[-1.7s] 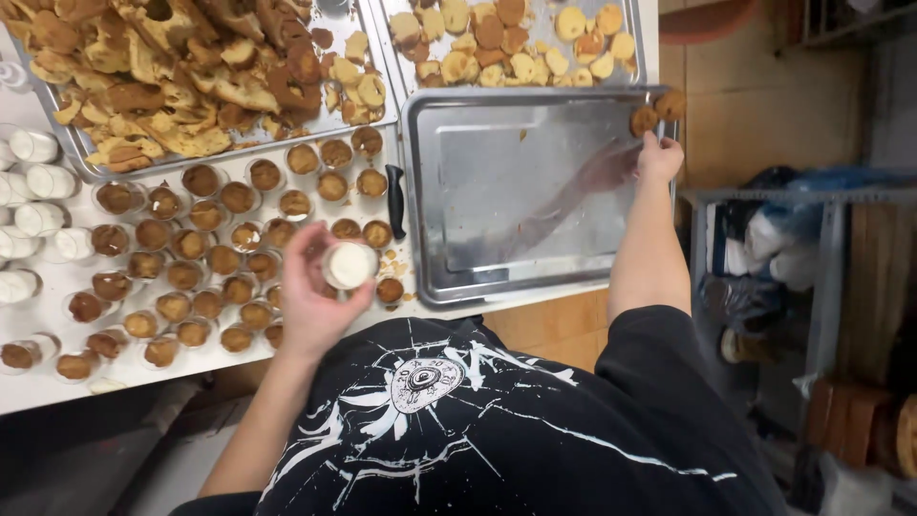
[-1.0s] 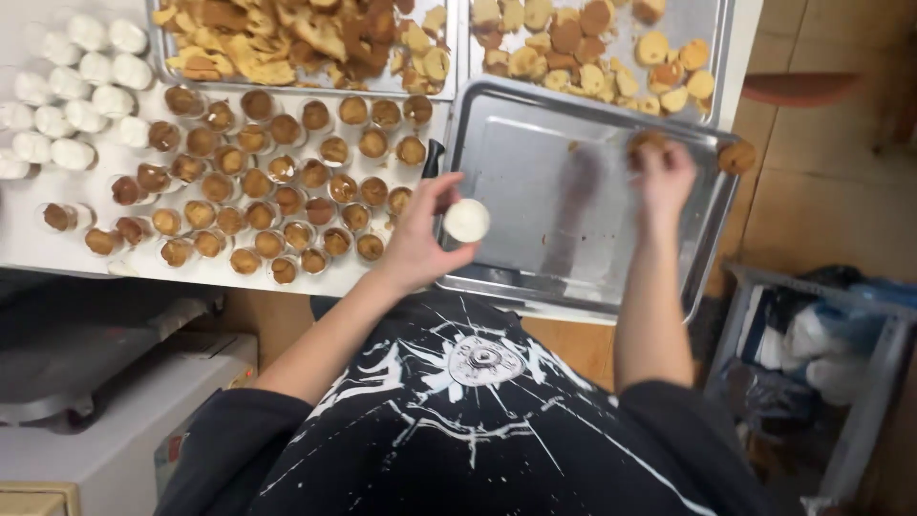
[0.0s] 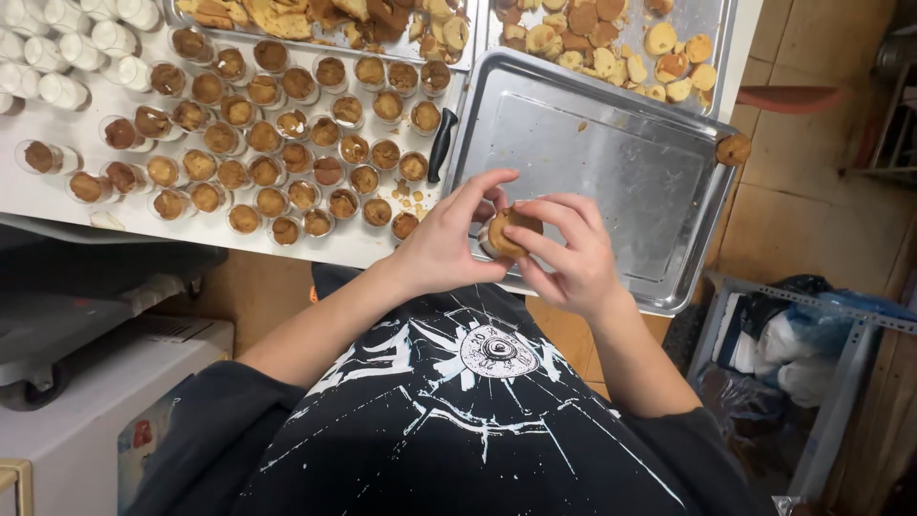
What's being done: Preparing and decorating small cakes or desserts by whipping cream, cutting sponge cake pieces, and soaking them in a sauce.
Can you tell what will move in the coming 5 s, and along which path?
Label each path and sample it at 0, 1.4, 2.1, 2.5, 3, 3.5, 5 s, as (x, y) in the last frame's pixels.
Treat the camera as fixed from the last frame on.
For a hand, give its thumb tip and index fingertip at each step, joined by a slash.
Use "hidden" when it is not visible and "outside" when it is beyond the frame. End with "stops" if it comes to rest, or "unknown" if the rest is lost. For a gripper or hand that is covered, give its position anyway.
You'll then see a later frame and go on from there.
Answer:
clear cup of cream: (503, 236) (491, 246) (485, 247) (485, 247) (483, 249) (480, 250) (52, 118)
soaked brown sponge round: (514, 232) (501, 244) (494, 247) (494, 246) (490, 246) (488, 247) (55, 114)
left hand: (505, 266)/(514, 175) (507, 268)/(508, 185) (512, 275)/(509, 187) (503, 272)/(509, 186) (502, 271)/(509, 185) (501, 269)/(506, 185) (171, 116)/(83, 72)
right hand: (520, 254)/(511, 227) (514, 273)/(527, 237) (500, 278)/(516, 231) (500, 304)/(507, 252) (492, 309)/(498, 252) (503, 301)/(517, 249) (412, 235)/(426, 203)

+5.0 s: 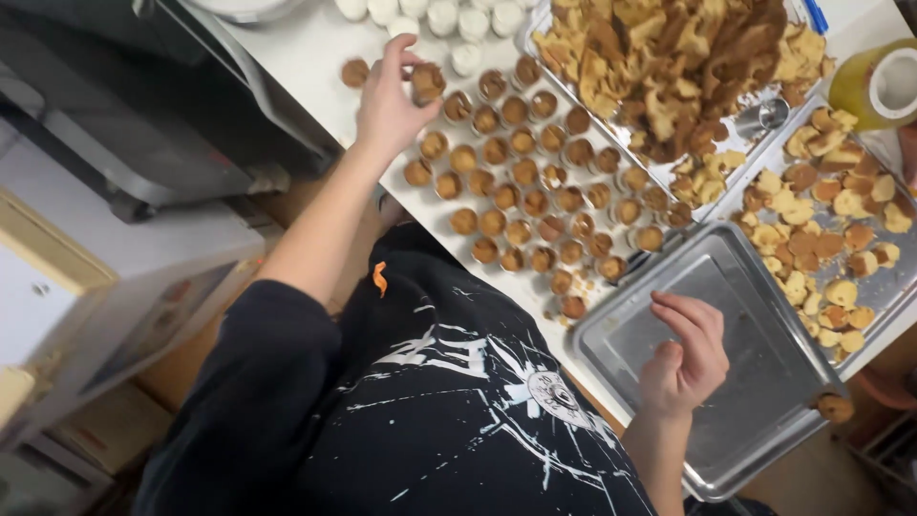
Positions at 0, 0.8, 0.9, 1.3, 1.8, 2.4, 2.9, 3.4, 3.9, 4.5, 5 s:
clear cup of cream: (426, 85) (473, 100) stops
soaked brown sponge round: (427, 82) (473, 99) stops
left hand: (436, 101)/(408, 38) (422, 111)/(416, 62) (396, 134)/(389, 99) (332, 168)/(316, 144) outside outside outside outside outside outside outside
right hand: (666, 339)/(656, 307) (587, 273)/(578, 259) (579, 242)/(571, 226) (517, 201)/(512, 183) (525, 225)/(518, 215) (518, 216)/(515, 207) (506, 200)/(505, 189) (506, 194)/(505, 183) (501, 187)/(501, 175) stops

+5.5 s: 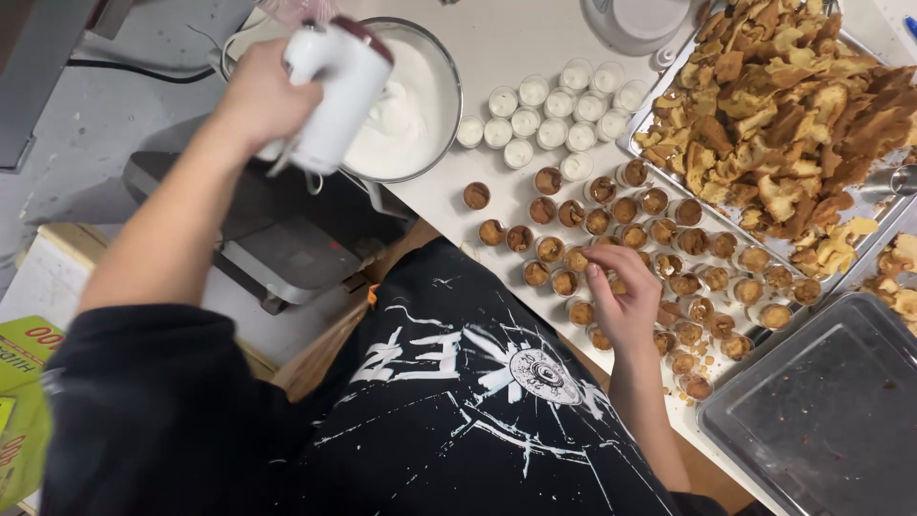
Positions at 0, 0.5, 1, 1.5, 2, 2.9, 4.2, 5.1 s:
white and maroon hand mixer: (332, 95) (328, 137) (346, 123) (328, 98) (345, 127) (357, 61) (382, 96) (361, 114)
left hand: (314, 93)/(319, 75) (308, 133)/(310, 118) (325, 115)/(328, 101) (309, 99)/(314, 74) (325, 122)/(329, 109) (333, 57)/(347, 16) (361, 95)/(363, 72) (340, 123)/(341, 105)
right hand: (590, 265)/(589, 253) (587, 268)/(586, 256) (585, 270)/(584, 259) (586, 271)/(585, 259) (587, 271)/(586, 260) (583, 267)/(583, 258) (582, 268)/(583, 257) (569, 269)/(570, 258)

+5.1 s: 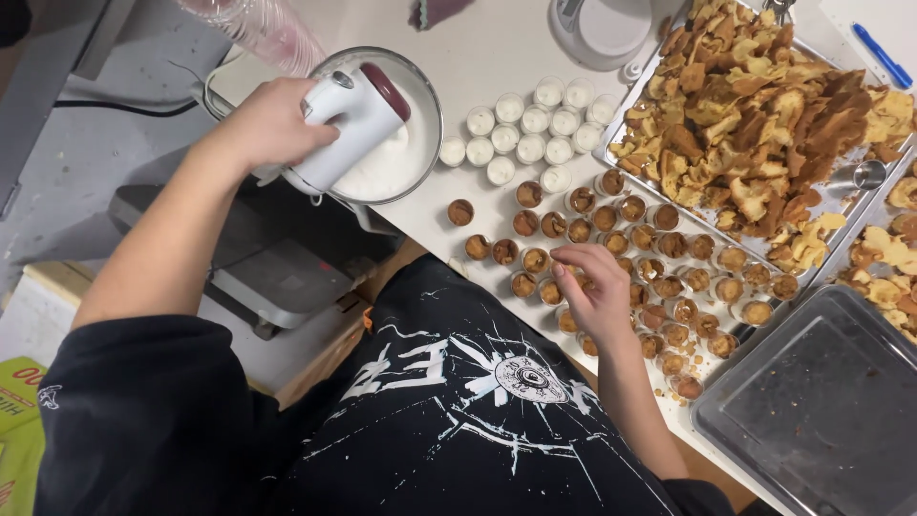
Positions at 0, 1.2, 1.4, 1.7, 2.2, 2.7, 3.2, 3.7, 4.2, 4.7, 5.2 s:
white and maroon hand mixer: (348, 126) (304, 130) (314, 135) (340, 149) (403, 180) (403, 180) hidden hidden hidden hidden hidden
clear cup of cream: (555, 179) (555, 179) (555, 179) (555, 179) (555, 179) (555, 179) (537, 218) (554, 227) (771, 388) (847, 463) (845, 489)
left hand: (328, 135)/(329, 118) (294, 150)/(279, 98) (301, 160)/(280, 89) (324, 171)/(297, 98) (604, 300)/(610, 280) (570, 238)/(555, 237) (542, 236)/(522, 209) (556, 248)/(541, 224) (768, 403)/(761, 361) (839, 477)/(840, 431) outside/(842, 457)
right hand: (556, 266)/(556, 256) (386, 245)/(380, 217) (406, 268)/(408, 245) (536, 295)/(537, 281) (646, 360)/(649, 350) (734, 381)/(735, 373) (797, 429)/(796, 422) outside outside outside (898, 508)/outside

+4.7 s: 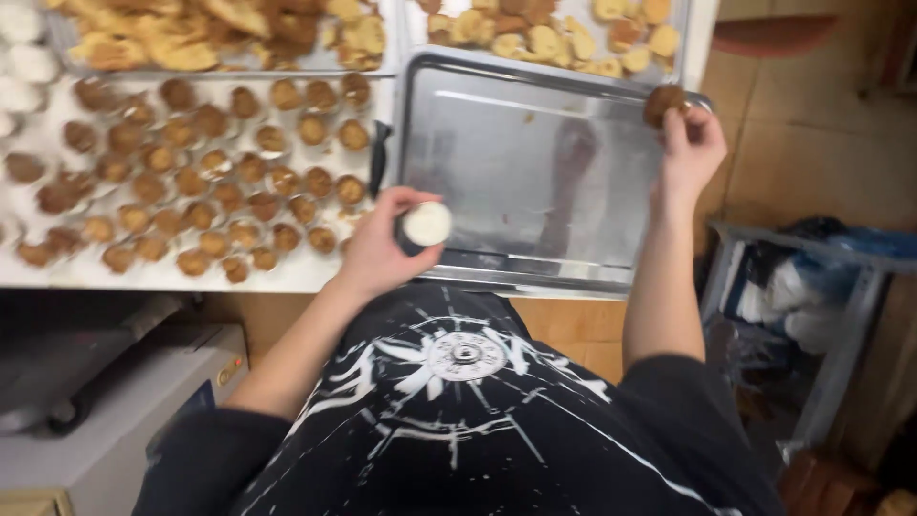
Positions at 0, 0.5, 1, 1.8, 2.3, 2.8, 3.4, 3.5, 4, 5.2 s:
clear cup of cream: (424, 225) (398, 256) (341, 273) (282, 298) (275, 306) (269, 313) (253, 313) (251, 311) (259, 271) (257, 241)
soaked brown sponge round: (663, 105) (358, 261) (272, 300) (198, 333) (186, 343) (193, 343) (182, 342) (199, 333) (245, 272) (255, 240)
left hand: (436, 240)/(416, 197) (412, 281)/(400, 225) (368, 305)/(346, 236) (324, 321)/(302, 266) (325, 328)/(305, 271) (324, 324)/(304, 274) (322, 321)/(303, 270) (322, 319)/(304, 270) (313, 276)/(295, 241) (116, 56)/(138, 56)
right hand: (668, 114)/(675, 118) (421, 253)/(415, 248) (353, 305)/(344, 277) (303, 354)/(310, 294) (298, 363)/(305, 298) (310, 372)/(325, 313) (302, 367)/(315, 299) (299, 363)/(311, 297) (332, 319)/(357, 277) (398, 195)/(396, 183)

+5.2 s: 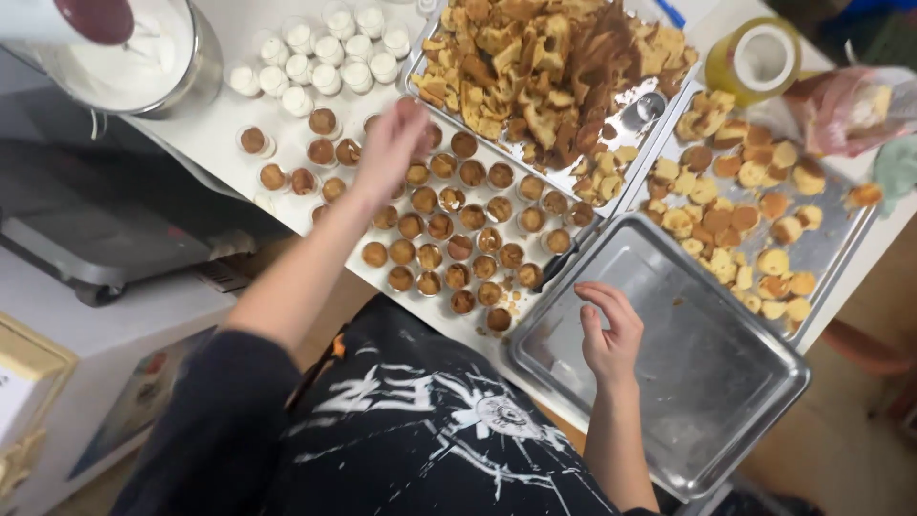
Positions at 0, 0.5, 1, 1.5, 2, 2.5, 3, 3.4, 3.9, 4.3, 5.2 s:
steel bowl of brown sauce: hidden hidden hidden (498, 164) (635, 319) (695, 365) (725, 361) (757, 345) stops
right hand: (583, 298)/(582, 287) (584, 327)/(583, 318) (581, 323)/(579, 314) (653, 351)/(650, 341) (698, 374)/(697, 369) (757, 397)/(747, 402) (805, 371)/(815, 378) (720, 224)/(726, 222) (676, 212)/(693, 210) (739, 167)/(748, 166) (740, 245)/(733, 232)

